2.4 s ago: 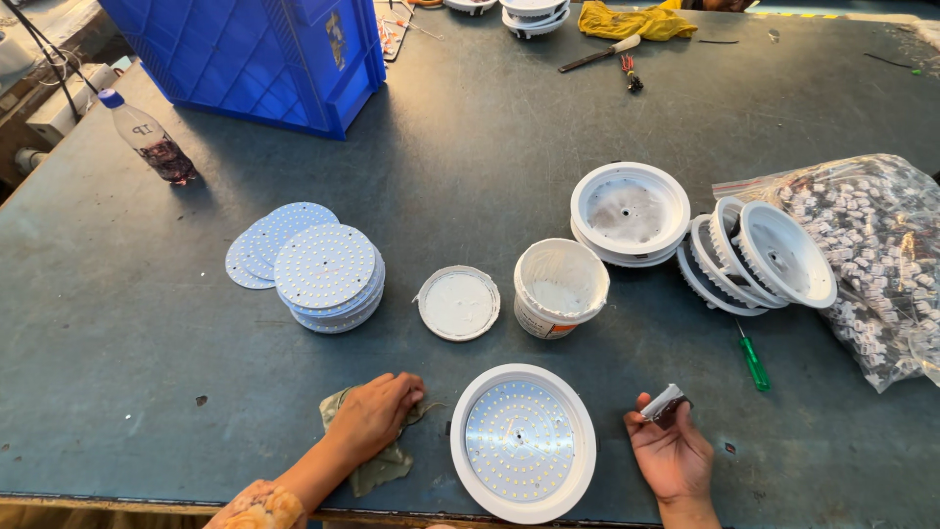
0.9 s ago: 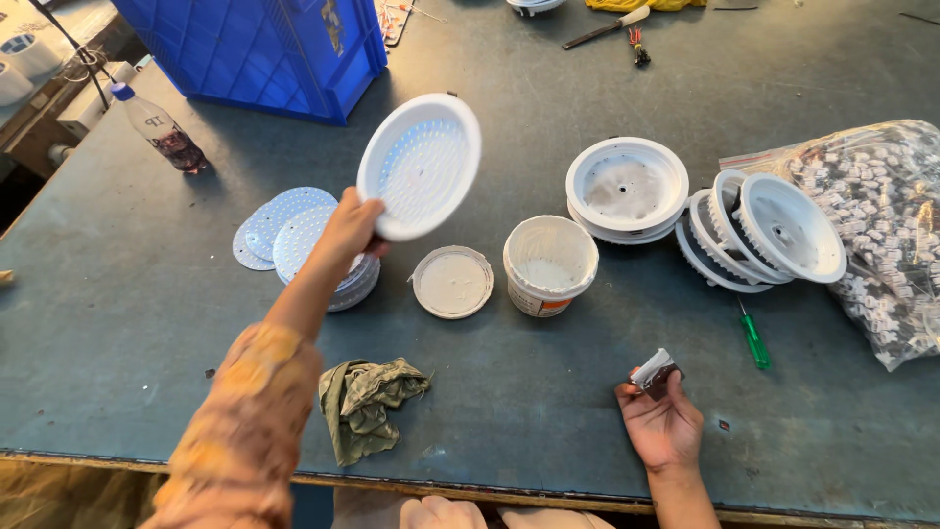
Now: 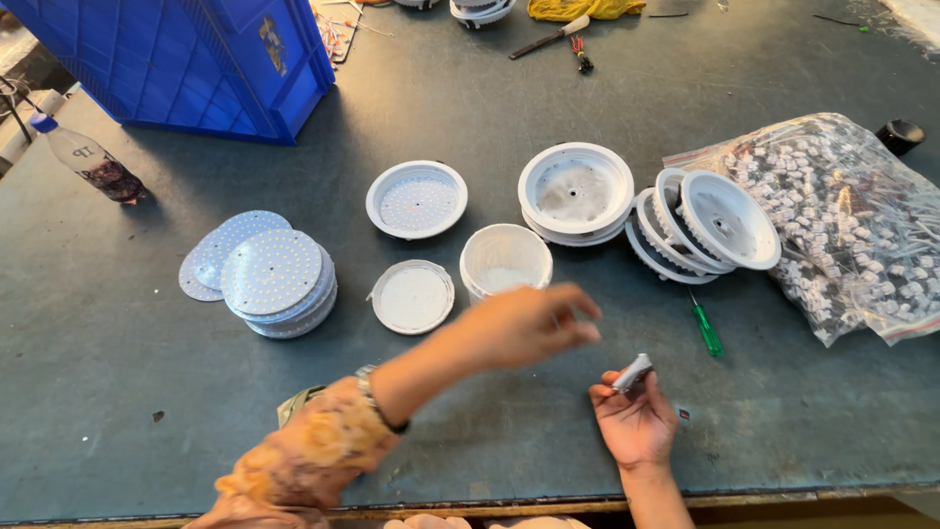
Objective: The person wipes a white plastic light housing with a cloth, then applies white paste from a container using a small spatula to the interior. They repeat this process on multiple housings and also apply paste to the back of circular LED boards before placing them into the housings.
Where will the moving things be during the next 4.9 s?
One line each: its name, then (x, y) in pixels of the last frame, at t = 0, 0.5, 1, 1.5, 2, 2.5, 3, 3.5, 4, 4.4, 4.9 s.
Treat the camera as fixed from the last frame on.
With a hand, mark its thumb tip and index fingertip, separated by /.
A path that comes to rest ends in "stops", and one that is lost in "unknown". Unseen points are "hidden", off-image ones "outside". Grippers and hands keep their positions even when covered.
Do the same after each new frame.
empty white light housing: (730, 219) (719, 216) (735, 218) (536, 419) (489, 411) (494, 424) (485, 426) (484, 414) stops
small metal spatula: (633, 375) (745, 406) (746, 427) (758, 450) (633, 407) (561, 393) (561, 388) (565, 373) (501, 392) (492, 396) (475, 395)
left hand: (579, 333)/(581, 310) (715, 282)/(723, 254) (740, 262)/(750, 258) (529, 482)/(542, 470) (447, 406)/(436, 374) (446, 385)/(451, 365) (429, 397)/(439, 366) (421, 384)/(436, 359) stops
right hand: (659, 375)/(649, 366) (770, 413)/(758, 398) (777, 432)/(767, 424) (780, 443)/(772, 440) (659, 407)/(648, 395) (580, 390)/(567, 379) (586, 389)/(575, 378) (584, 372)/(576, 366) (518, 403)/(507, 390) (510, 406)/(492, 392) (494, 407)/(471, 391)

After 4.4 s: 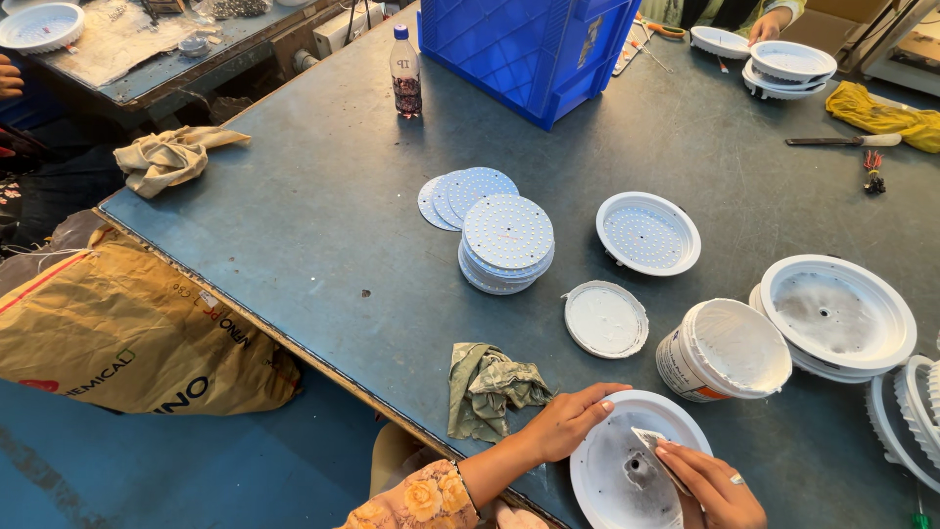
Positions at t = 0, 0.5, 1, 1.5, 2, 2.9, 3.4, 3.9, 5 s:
small metal spatula: (658, 454) (649, 444) (649, 441) (652, 427) (637, 433) (707, 453) (818, 349) (741, 311) (696, 340)
left hand: (610, 401)/(627, 389) (610, 399)/(627, 391) (609, 397)/(625, 391) (604, 396)/(622, 390) (607, 401)/(623, 391) (607, 398)/(622, 392) (610, 398)/(622, 394) (666, 391)/(656, 338) (711, 399)/(696, 318)
right hand: (672, 474)/(663, 450) (663, 467)/(651, 439) (664, 465)/(652, 437) (669, 458)/(661, 432) (650, 461)/(635, 430) (726, 481)/(728, 453) (825, 357)/(821, 336) (742, 317)/(730, 304) (705, 348)/(693, 343)

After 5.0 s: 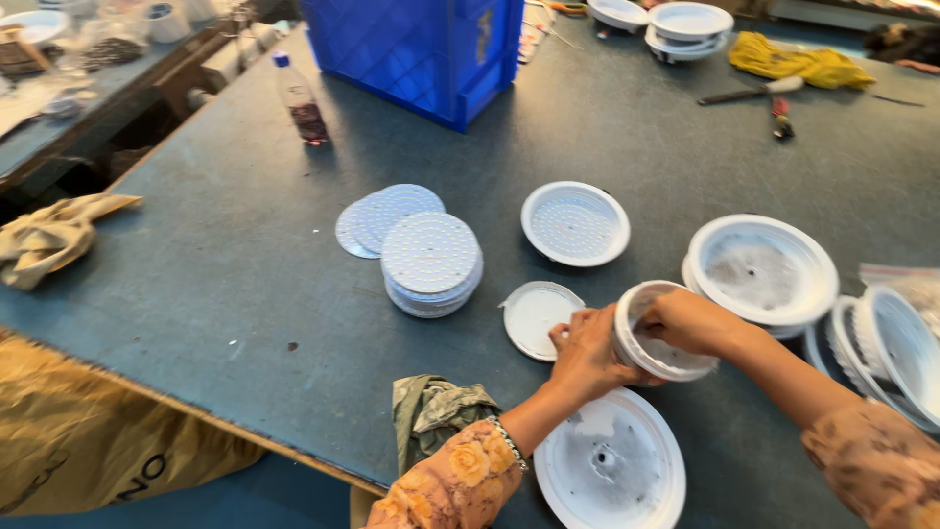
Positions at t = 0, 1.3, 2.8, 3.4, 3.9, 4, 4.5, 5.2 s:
small metal spatula: (646, 328) (742, 329) (681, 366) (733, 368) (720, 382) (734, 385) (793, 354) (793, 356)
white paste tub: (658, 334) (686, 338) (706, 370) (712, 365) (718, 366) (717, 368) (704, 354) (704, 354)
left hand: (665, 391)/(639, 309) (603, 396)/(586, 338) (672, 406)/(690, 318) (677, 407)/(689, 315) (686, 416)/(689, 319) (684, 418)/(688, 320) (647, 390)/(619, 296) (675, 479)/(689, 381)
right hand: (656, 334)/(645, 330) (760, 332)/(745, 317) (700, 383)/(681, 369) (747, 375)/(731, 352) (742, 390)/(727, 372) (755, 389)/(742, 371) (819, 367)/(801, 348) (808, 369)/(806, 351)

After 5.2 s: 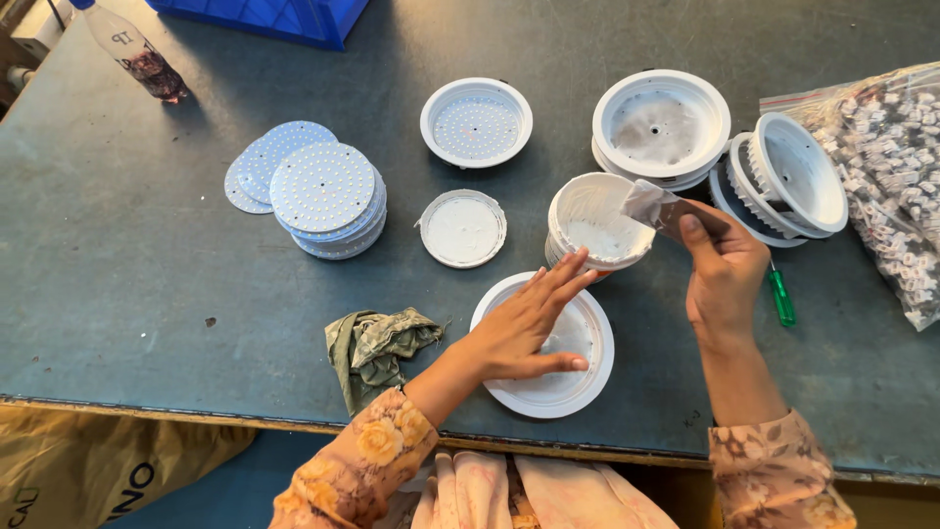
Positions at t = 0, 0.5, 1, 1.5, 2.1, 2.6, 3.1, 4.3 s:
small metal spatula: (668, 213) (666, 219) (660, 233) (559, 350) (574, 381) stops
olive green cloth: (376, 351) (376, 351) (376, 351) (376, 351) (351, 373) (357, 361) (476, 274) (400, 314)
left hand: (573, 357)/(577, 263) (449, 268)/(499, 236) (361, 273)/(426, 238) (299, 305)/(366, 261) (183, 348)/(238, 284) (264, 431)/(289, 303) (309, 413)/(396, 299) (160, 438)/(286, 335)
right hand: (682, 222)/(681, 205) (689, 226)/(684, 213) (674, 238)/(670, 221) (586, 373)/(559, 355) (396, 406)/(378, 353) (404, 337)/(390, 298) (509, 257)/(465, 209) (451, 231)/(400, 237)

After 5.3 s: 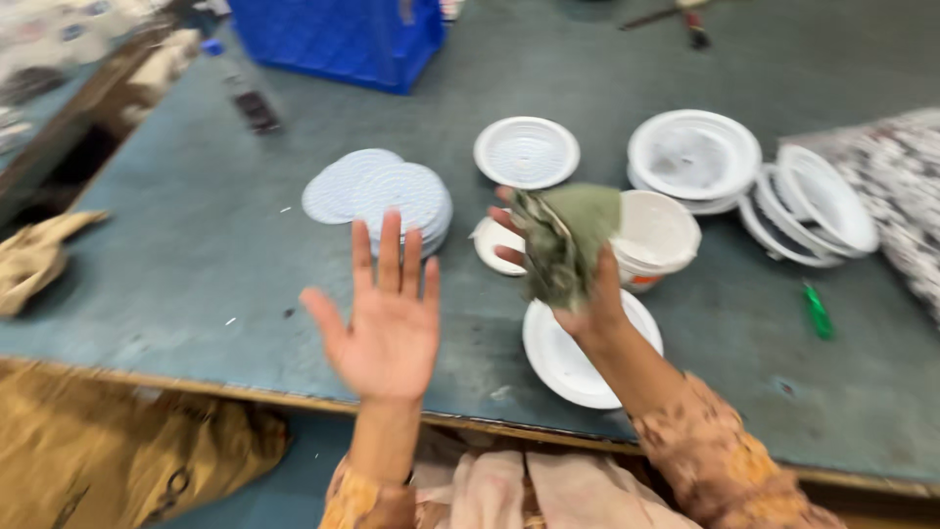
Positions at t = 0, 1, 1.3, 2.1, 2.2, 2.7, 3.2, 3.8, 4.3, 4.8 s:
olive green cloth: (566, 240) (489, 365) (504, 396) (535, 282) (555, 285) (534, 288) (431, 364) (423, 359) (397, 360) (406, 343)
left hand: (306, 294)/(375, 221) (464, 372)/(367, 328) (409, 355)/(366, 265) (564, 429)/(526, 315) (581, 444)/(544, 321) (442, 356)/(476, 305) (419, 325)/(449, 319) (440, 310)/(424, 297) (415, 343)/(407, 311) (398, 309)/(395, 304)
right hand: (594, 239)/(514, 198) (474, 357)/(454, 287) (503, 388)/(469, 304) (547, 308)/(522, 273) (556, 283)/(531, 281) (540, 309)/(515, 262) (475, 459)/(449, 376) (650, 394)/(645, 328) (636, 394)/(617, 353) (645, 390)/(616, 353)

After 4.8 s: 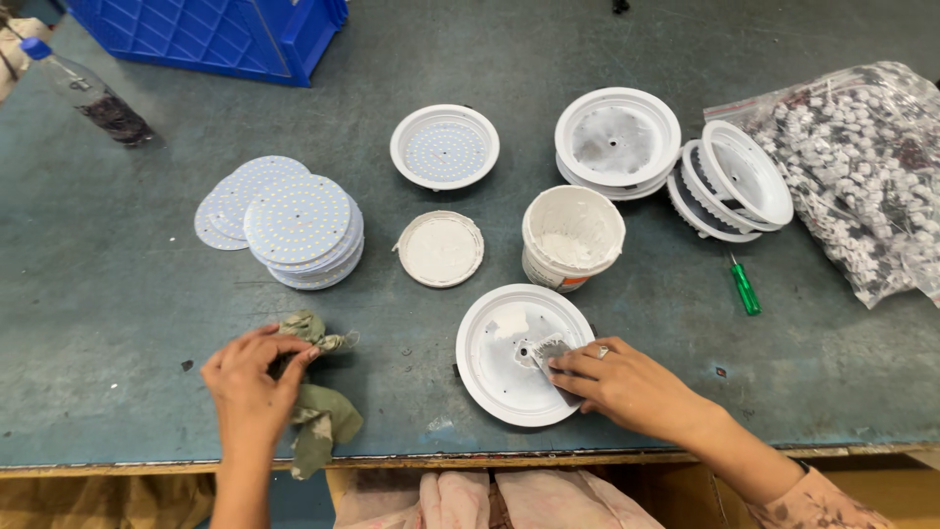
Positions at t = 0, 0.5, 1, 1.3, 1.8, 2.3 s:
small metal spatula: (555, 366) (550, 363) (542, 354) stops
olive green cloth: (316, 394) (152, 400) (251, 394) (279, 389) (276, 367) (280, 372)
left hand: (304, 354)/(299, 349) (10, 356)/(20, 344) (300, 416)/(309, 394) (292, 388)/(251, 341) (308, 395)/(292, 379) (460, 324)/(455, 302)
right hand: (581, 410)/(549, 374) (583, 391)/(546, 367) (572, 373)/(539, 357) (571, 376)/(537, 359) (571, 376)/(537, 359) (579, 370)/(552, 351)

